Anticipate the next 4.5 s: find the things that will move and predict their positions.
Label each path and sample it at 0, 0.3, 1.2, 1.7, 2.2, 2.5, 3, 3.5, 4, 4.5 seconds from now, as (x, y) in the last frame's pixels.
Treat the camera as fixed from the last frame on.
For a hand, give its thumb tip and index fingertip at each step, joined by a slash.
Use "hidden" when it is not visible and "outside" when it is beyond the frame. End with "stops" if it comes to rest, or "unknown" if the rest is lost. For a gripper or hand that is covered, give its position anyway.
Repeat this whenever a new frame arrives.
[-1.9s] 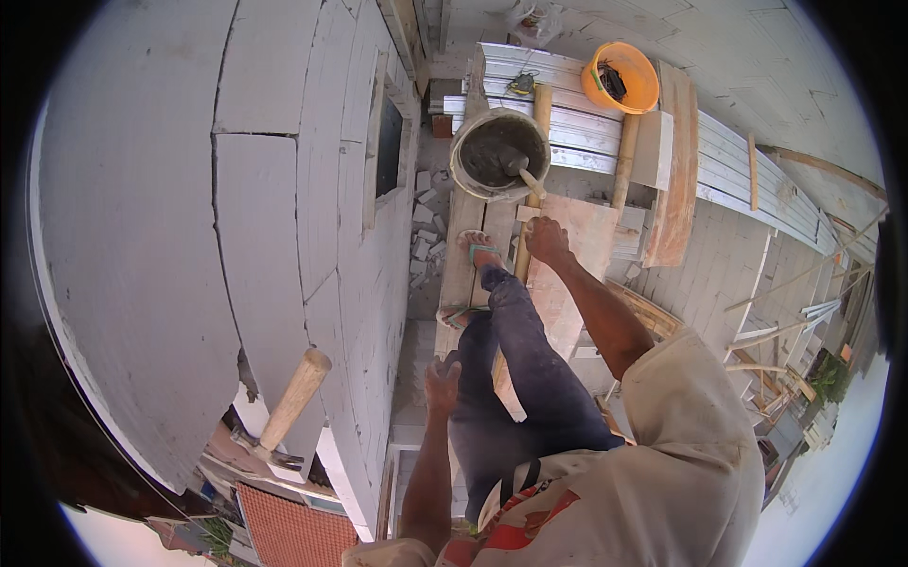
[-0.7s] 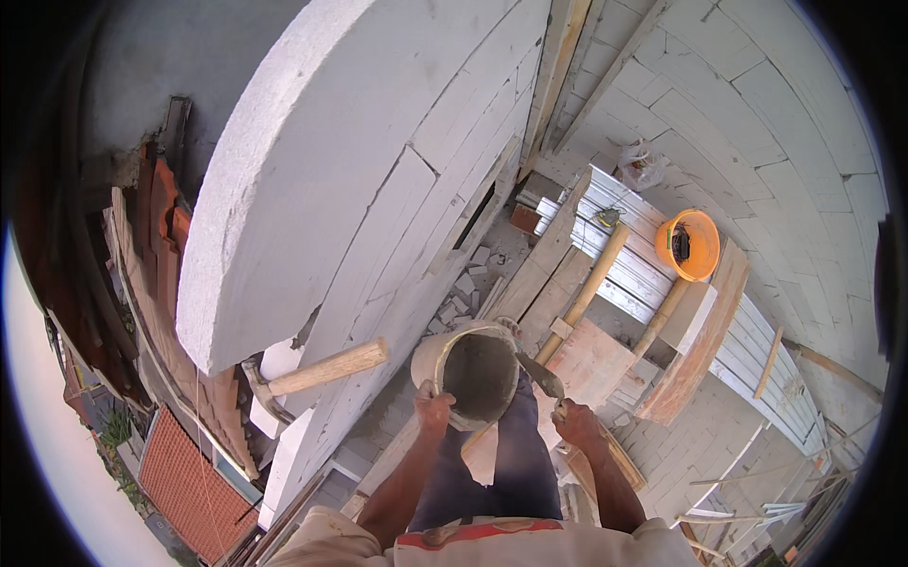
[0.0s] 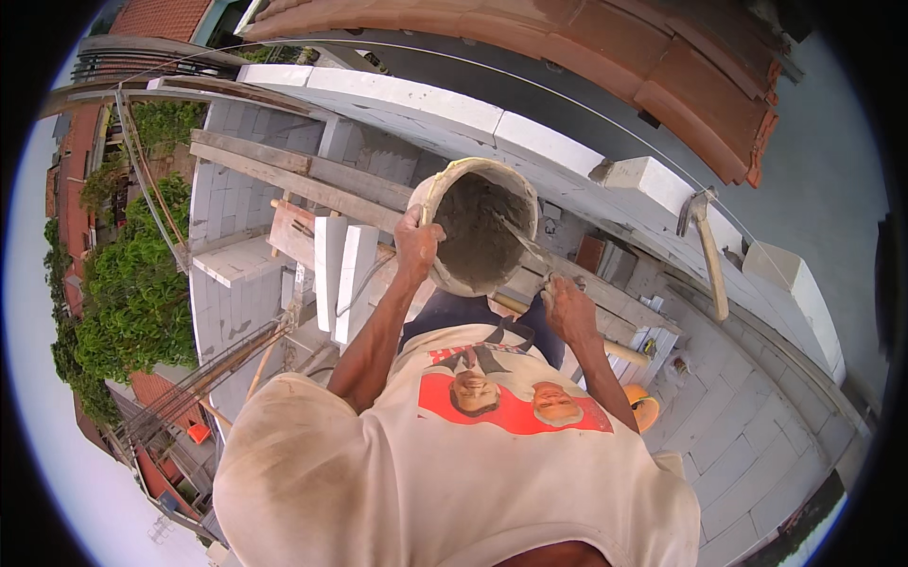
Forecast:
grey mortar bucket: (474, 225) (424, 202) (397, 184) (353, 197) (323, 192) (329, 194) (358, 190) (340, 172) (314, 154) (318, 178)
wooden-handled trowel: (533, 252) (447, 185) (413, 233) (516, 172) (569, 170) (587, 175) (429, 159) (359, 146) (316, 187) (443, 184)
left hand: (437, 231)/(435, 221) (387, 207)/(380, 201) (350, 197)/(342, 185) (316, 207)/(314, 201) (287, 209)/(285, 203) (287, 212)/(283, 205) (313, 209)/(307, 199) (292, 189)/(295, 160) (269, 165)/(268, 145) (279, 190)/(279, 184)
right hand: (547, 297)/(555, 279) (480, 215)/(483, 203) (439, 261)/(450, 267) (509, 219)/(519, 206) (562, 207)/(576, 202) (565, 202)/(570, 201) (438, 199)/(449, 191) (372, 178)/(377, 172) (343, 213)/(351, 206) (430, 214)/(426, 218)

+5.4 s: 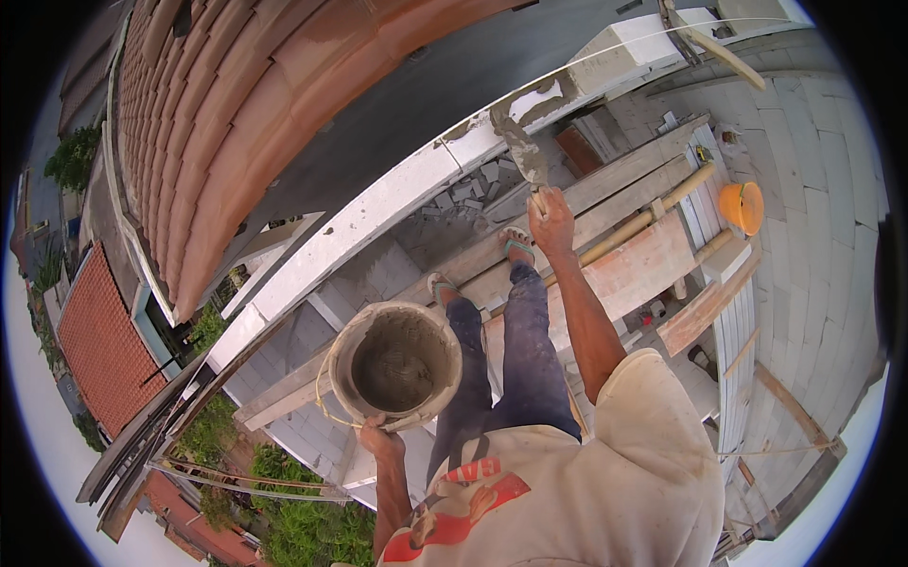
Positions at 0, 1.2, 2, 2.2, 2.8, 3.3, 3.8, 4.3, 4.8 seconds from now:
grey mortar bucket: (394, 364) (403, 371) (393, 374) (376, 373) (332, 390) (346, 373) (380, 384) (370, 378) (379, 373)
wooden-handled trowel: (528, 159) (455, 200) (410, 272) (407, 321) (386, 368) (377, 359) (372, 218) (476, 117) (504, 98)
left hand: (381, 418)/(379, 415) (392, 422)/(389, 419) (386, 418)/(375, 415) (372, 412)/(356, 406) (332, 423)/(324, 429) (338, 411)/(326, 409) (371, 419)/(356, 414) (364, 425)/(343, 417) (369, 419)/(352, 413)
right hand: (531, 211)/(540, 194) (468, 244)/(469, 223) (447, 299)/(436, 280) (459, 329)/(446, 314) (425, 375)/(424, 365) (422, 371)/(431, 368) (426, 232)/(407, 207) (502, 149)/(502, 137) (524, 134)/(527, 125)

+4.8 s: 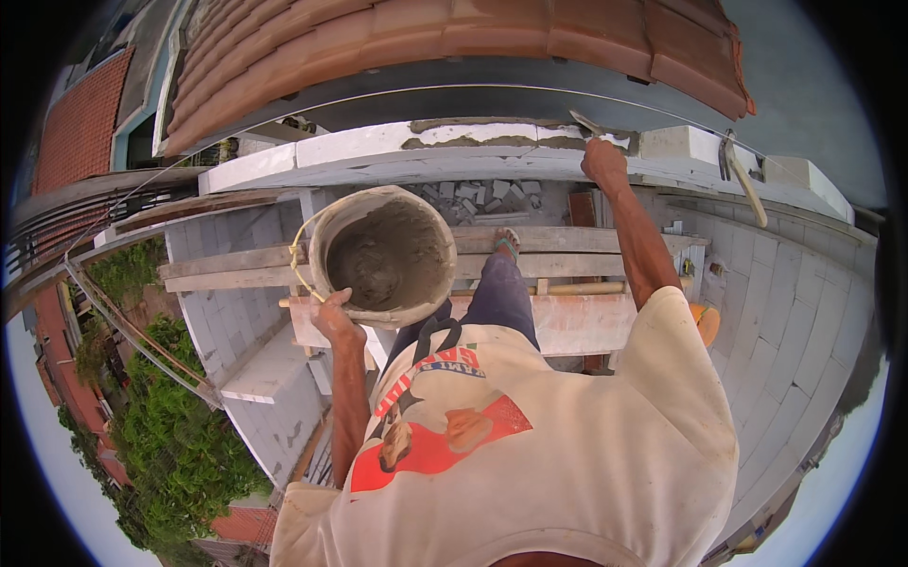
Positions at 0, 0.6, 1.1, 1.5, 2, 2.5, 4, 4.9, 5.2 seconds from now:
grey mortar bucket: (382, 257) (386, 251) (369, 244) (376, 237) (384, 273) (407, 274) (421, 275) (456, 239) (489, 239)
wooden-handled trowel: (589, 126) (432, 206) (422, 249) (442, 243) (604, 174) (618, 154) (646, 176) (538, 252) (460, 252)
left hand: (348, 292)/(332, 281) (356, 275)/(343, 252) (338, 274)/(323, 249) (338, 273)/(325, 259) (344, 294)/(336, 291) (365, 305)/(362, 302) (385, 315)/(383, 310) (411, 270)/(405, 259) (433, 253)/(431, 234)
right hand: (587, 156)/(591, 153) (443, 239)/(444, 233) (431, 282)/(433, 273) (466, 281)/(468, 266) (617, 200)/(618, 207) (654, 183)/(647, 188) (692, 205)/(682, 215) (572, 289)/(572, 281) (497, 290)/(504, 271)

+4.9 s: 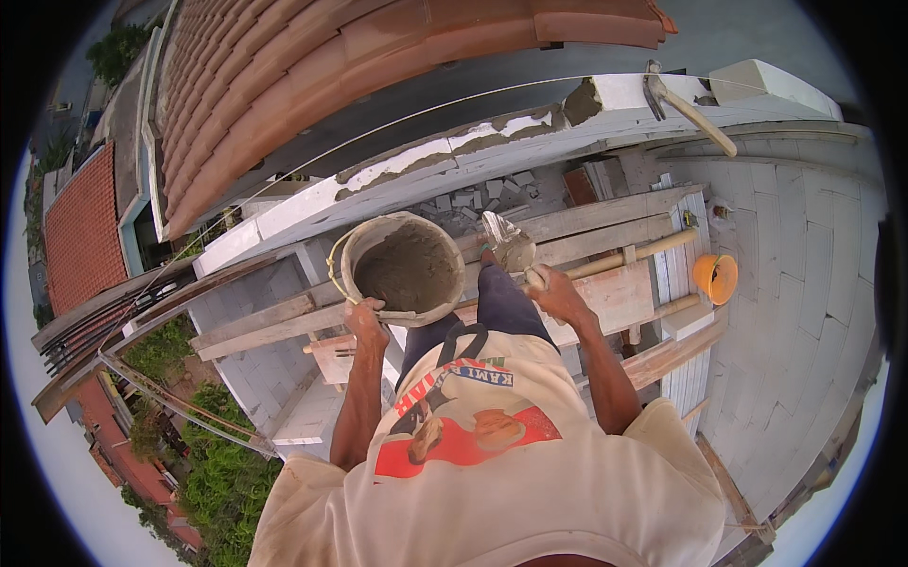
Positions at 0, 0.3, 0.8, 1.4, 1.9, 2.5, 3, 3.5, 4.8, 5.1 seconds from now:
grey mortar bucket: (402, 269) (432, 261) (481, 256) (563, 245) (558, 238) (558, 238) hidden hidden hidden hidden
wooden-handled trowel: (514, 251) (435, 271) (473, 269) (576, 255) (576, 255) (576, 255) hidden hidden hidden hidden
left hand: (375, 305)/(368, 297) (390, 285)/(386, 268) (420, 261)/(425, 253) (520, 239)/(521, 235) (519, 238)/(513, 233) (416, 299)/(404, 297) (469, 312)/(453, 328) (448, 364)/(473, 368) (419, 382)/(420, 372) (407, 381)/(408, 368)
right hand: (528, 288)/(531, 278) (454, 306)/(460, 286) (508, 301)/(523, 291) (465, 330)/(492, 324) (468, 329)/(490, 323) (494, 300)/(503, 295) (509, 244)/(506, 237) (422, 271)/(423, 265) (422, 371)/(420, 364) (413, 367)/(410, 360)

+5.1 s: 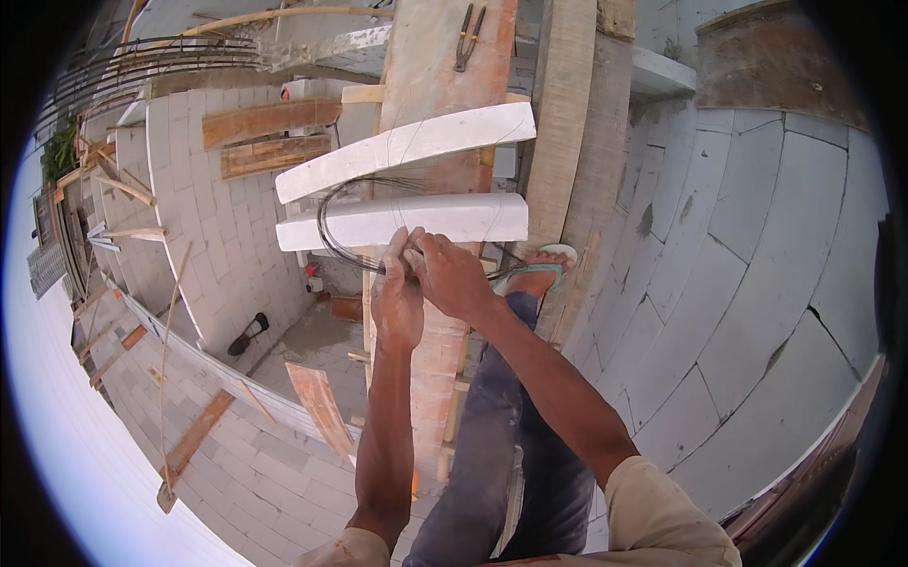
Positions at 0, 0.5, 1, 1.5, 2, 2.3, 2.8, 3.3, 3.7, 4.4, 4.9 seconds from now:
coil of black wire: (404, 230) (378, 199) outside (447, 51) stops
long white concrete block: (403, 223) (403, 223) (403, 223) (403, 223) (403, 223) (403, 223) (403, 224) (432, 257) (584, 405) outside outside
left hand: (378, 253)/(406, 229) (320, 146)/(337, 136) (255, 12)/(296, 11) (598, 389)/(594, 352) (619, 381)/(612, 343) (619, 382)/(615, 349) (620, 377)/(621, 354) (606, 378)/(609, 351) (562, 438)/(565, 417) outside/(616, 563) outside
right hand: (409, 266)/(425, 248) (393, 225)/(411, 212) outside (487, 92)/(479, 92) (486, 95)/(482, 90) (412, 216)/(404, 180) (434, 234)/(412, 205) (449, 279)/(426, 239) (577, 438)/(599, 393) outside outside

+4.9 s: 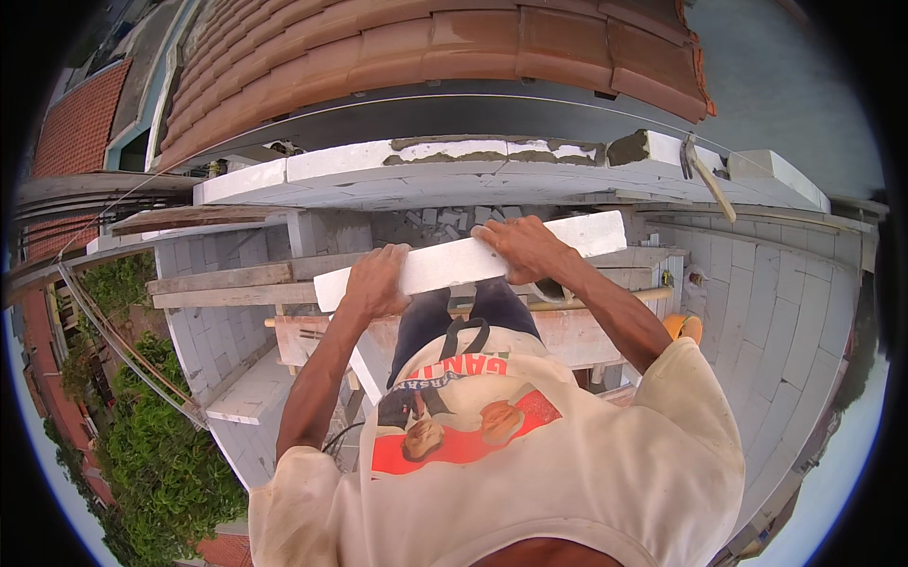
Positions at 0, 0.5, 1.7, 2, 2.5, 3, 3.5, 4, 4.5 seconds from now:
claw hammer: (707, 176) (707, 176) (707, 176) (702, 174) (705, 180) (634, 235) (365, 30) (298, 131) (360, 132)
long white concrete block: (468, 259) (490, 143) (520, 136) (512, 137) (509, 135) (508, 123) (507, 121) (497, 125) (508, 125)
left hand: (405, 293)/(406, 249) (414, 170)/(420, 118) (449, 154)/(461, 111) (444, 153)/(454, 117) (453, 147)/(458, 119) (476, 143)/(479, 111) (496, 125)/(494, 107) (498, 122)/(493, 107) (506, 123)/(501, 108)
right hand: (516, 267)/(484, 235) (528, 156)/(502, 122) (576, 157)/(564, 111) (700, 191)/(713, 164) (711, 197)/(720, 190) (644, 259)/(644, 257) (407, 20)/(387, 3) (341, 125)/(321, 127) (365, 117)/(347, 123)

